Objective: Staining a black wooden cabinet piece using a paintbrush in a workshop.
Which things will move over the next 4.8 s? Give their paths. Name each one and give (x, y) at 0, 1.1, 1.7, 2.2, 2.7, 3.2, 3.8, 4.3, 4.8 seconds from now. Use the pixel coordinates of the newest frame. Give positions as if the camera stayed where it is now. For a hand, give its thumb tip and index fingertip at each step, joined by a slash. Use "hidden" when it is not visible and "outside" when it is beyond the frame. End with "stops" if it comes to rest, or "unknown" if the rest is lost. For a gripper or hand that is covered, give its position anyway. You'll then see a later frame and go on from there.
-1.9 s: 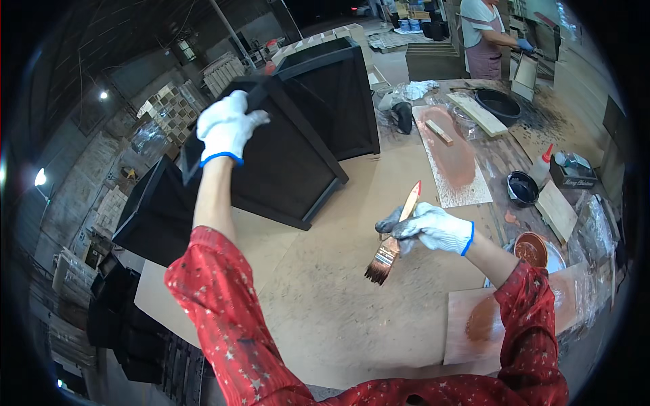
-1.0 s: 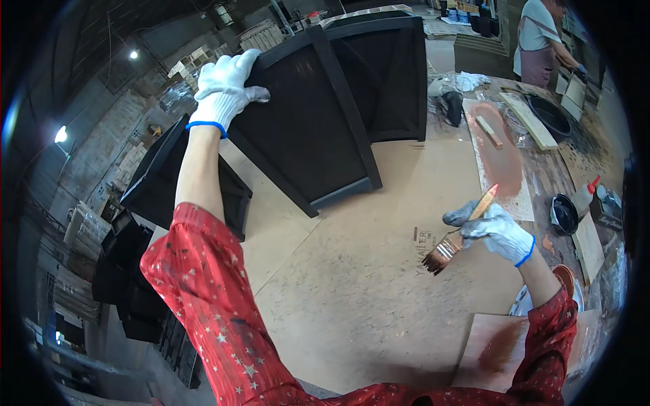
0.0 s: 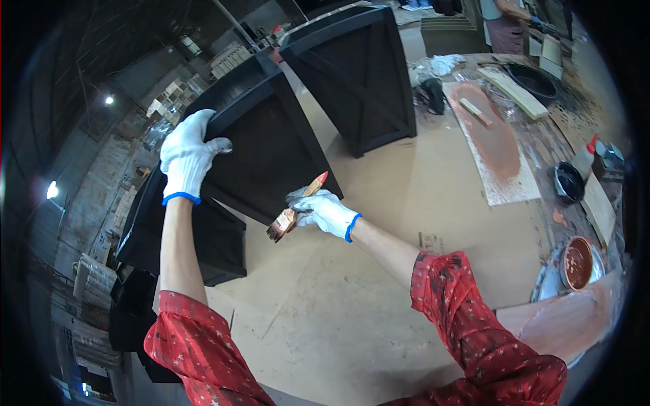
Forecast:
wooden paintbrush with red tip: (297, 207) (420, 230) (457, 243) (515, 292) (558, 314) (573, 310) (541, 299) (532, 318) (576, 301)
black tapered wooden cabinet box: (259, 142) (226, 160) stops
black tapered wooden cabinet box: (193, 231) (169, 248) (173, 313) (181, 331) (192, 375) (341, 316) (337, 282) (338, 271) (325, 288)
left hand: (225, 143)/(211, 115) (152, 221)/(133, 220) (105, 302)/(114, 294) (139, 338)/(144, 331) (115, 352)/(120, 335) (143, 239)/(148, 168) (181, 166)/(156, 141) (168, 174)/(150, 145) (149, 200)/(139, 173)
right hand: (296, 201)/(289, 196) (418, 232)/(407, 216) (466, 242)/(446, 218) (524, 294)/(506, 265) (566, 316)/(559, 291) (576, 308)/(573, 292) (535, 306)/(538, 306) (535, 317)/(536, 302) (575, 306)/(577, 294)

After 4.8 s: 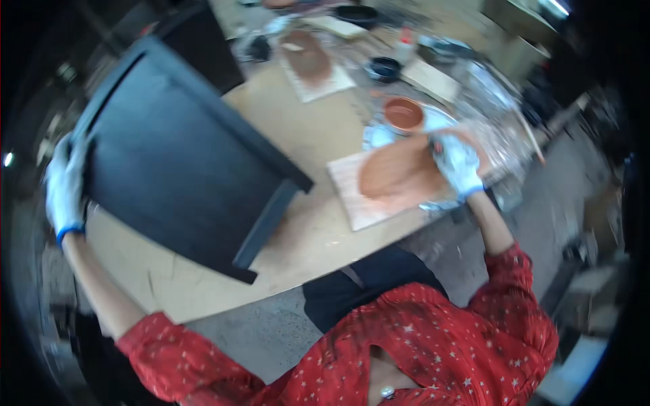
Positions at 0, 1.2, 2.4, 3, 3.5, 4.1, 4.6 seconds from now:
wooden paintbrush with red tip: (437, 147) (137, 95) outside (279, 198) (269, 252) (194, 163) (239, 151)
black tapered wooden cabinet box: (183, 162) (193, 159) (199, 165) (194, 161) (183, 163) (189, 164) (188, 160)
left hand: (81, 136)/(71, 133) (94, 175)/(92, 176) (102, 214)/(90, 205) (89, 192)/(89, 191) (91, 190)/(67, 158) (91, 170)/(66, 145) (81, 168)/(70, 142)
right hand: (438, 151)/(434, 141) (138, 125)/(131, 120) outside (293, 202)/(264, 210) (262, 237)/(230, 247) (211, 170)/(180, 174) (263, 149)/(219, 158)

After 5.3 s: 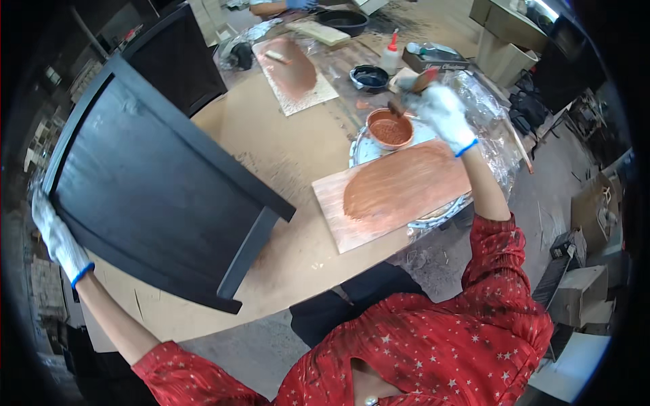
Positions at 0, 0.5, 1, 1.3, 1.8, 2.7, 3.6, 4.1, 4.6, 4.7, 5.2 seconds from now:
wooden paintbrush with red tip: (411, 93) (408, 113) (433, 160) (401, 180) (388, 177) (186, 274) (48, 234) hidden outside (100, 28) (85, 40)
black tapered wooden cabinet box: (157, 188) (149, 198) (154, 194) (155, 195) (170, 183) (159, 188) (154, 227) (175, 210) (141, 222) (140, 224) (148, 216)
left hand: (38, 201)/(35, 186) (38, 201)/(34, 194) (38, 197)/(34, 187) (40, 198)/(37, 186) (52, 179)/(45, 170) (50, 196)/(39, 182) (48, 225)/(33, 202) (71, 253)/(58, 245) (38, 274)/(31, 210) (37, 277)/(32, 211) (55, 300)/(34, 215)
right hand: (403, 102)/(404, 92) (404, 121)/(406, 113) (430, 166)/(428, 154) (405, 184)/(404, 175) (396, 176)/(394, 173) (187, 286)/(182, 277) (57, 257)/(46, 231) unknown

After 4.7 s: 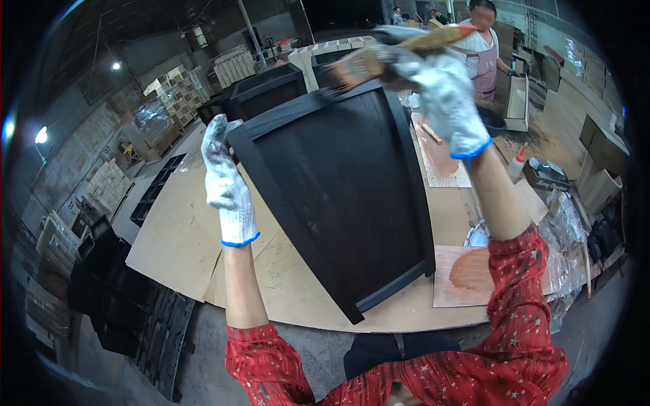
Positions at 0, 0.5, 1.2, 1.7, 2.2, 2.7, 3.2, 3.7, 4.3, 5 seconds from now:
wooden paintbrush with red tip: (398, 56) (397, 59) (382, 59) (381, 61) (382, 60) (382, 59) (462, 79) (461, 219) (447, 194) (462, 76)
black tapered wooden cabinet box: (340, 198) (344, 197) (348, 187) (344, 204) (350, 192) (348, 193) (336, 187) (327, 186) (330, 185) (344, 183)
left hand: (205, 162)/(221, 117) (217, 191)/(218, 122) (244, 112)/(240, 108) (408, 133)/(378, 77) (312, 143)/(264, 96) (321, 130)/(277, 91) (261, 130)/(238, 119) (246, 118)/(240, 108) (250, 116)/(249, 109) (260, 129)/(241, 112)
right hand: (391, 75)/(384, 54) (385, 69)/(378, 49) (384, 70)/(379, 52) (380, 78)/(376, 57) (380, 77)/(379, 60) (379, 75)/(379, 57) (466, 78)/(448, 60) (465, 225)/(454, 208) (445, 202)/(436, 184) (458, 94)/(449, 73)

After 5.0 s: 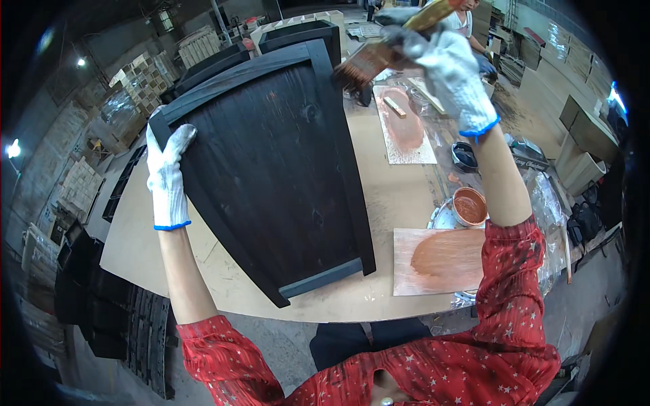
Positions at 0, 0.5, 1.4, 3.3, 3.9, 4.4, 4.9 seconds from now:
wooden paintbrush with red tip: (396, 41) (417, 26) (340, 256) (500, 217) (500, 233) (484, 197) (488, 198)
black tapered wooden cabinet box: (272, 173) (269, 176) (280, 174) (245, 174) (300, 180) (250, 194) (260, 181)
left hand: (176, 129)/(162, 112) (175, 135)/(157, 116) (195, 102)/(195, 88) (118, 180)/(123, 169) (254, 37)/(252, 25) (171, 81)/(169, 74) (177, 76)/(172, 77)
right hand: (390, 62)/(381, 38) (407, 50)/(397, 19) (333, 271)/(330, 240) (517, 230)/(513, 214) (508, 234)/(505, 221) (478, 201)/(482, 196) (480, 197)/(484, 193)

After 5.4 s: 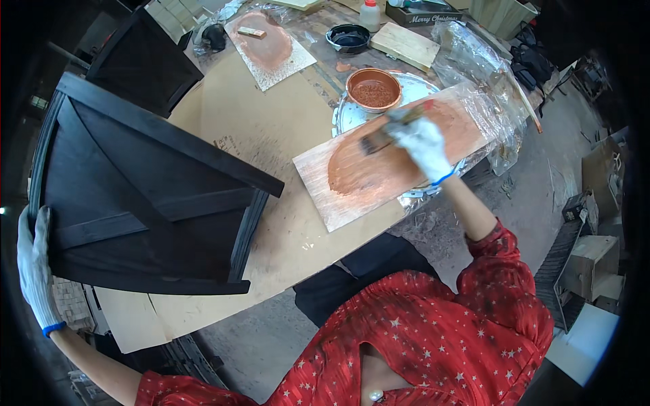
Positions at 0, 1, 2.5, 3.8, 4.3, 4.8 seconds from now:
wooden paintbrush with red tip: (396, 127) (370, 163) (140, 136) (197, 191) (108, 161) (96, 182)
left hand: (38, 215)/(29, 207) (39, 212)/(26, 208) (44, 211)/(36, 206) (47, 194)/(42, 189) (47, 194)/(42, 190) (43, 202)/(38, 198)
right hand: (395, 131)/(393, 123) (375, 160)/(365, 153) (141, 162)/(131, 130) (210, 215)/(193, 195) (123, 172)/(108, 167) (115, 191)/(100, 199)

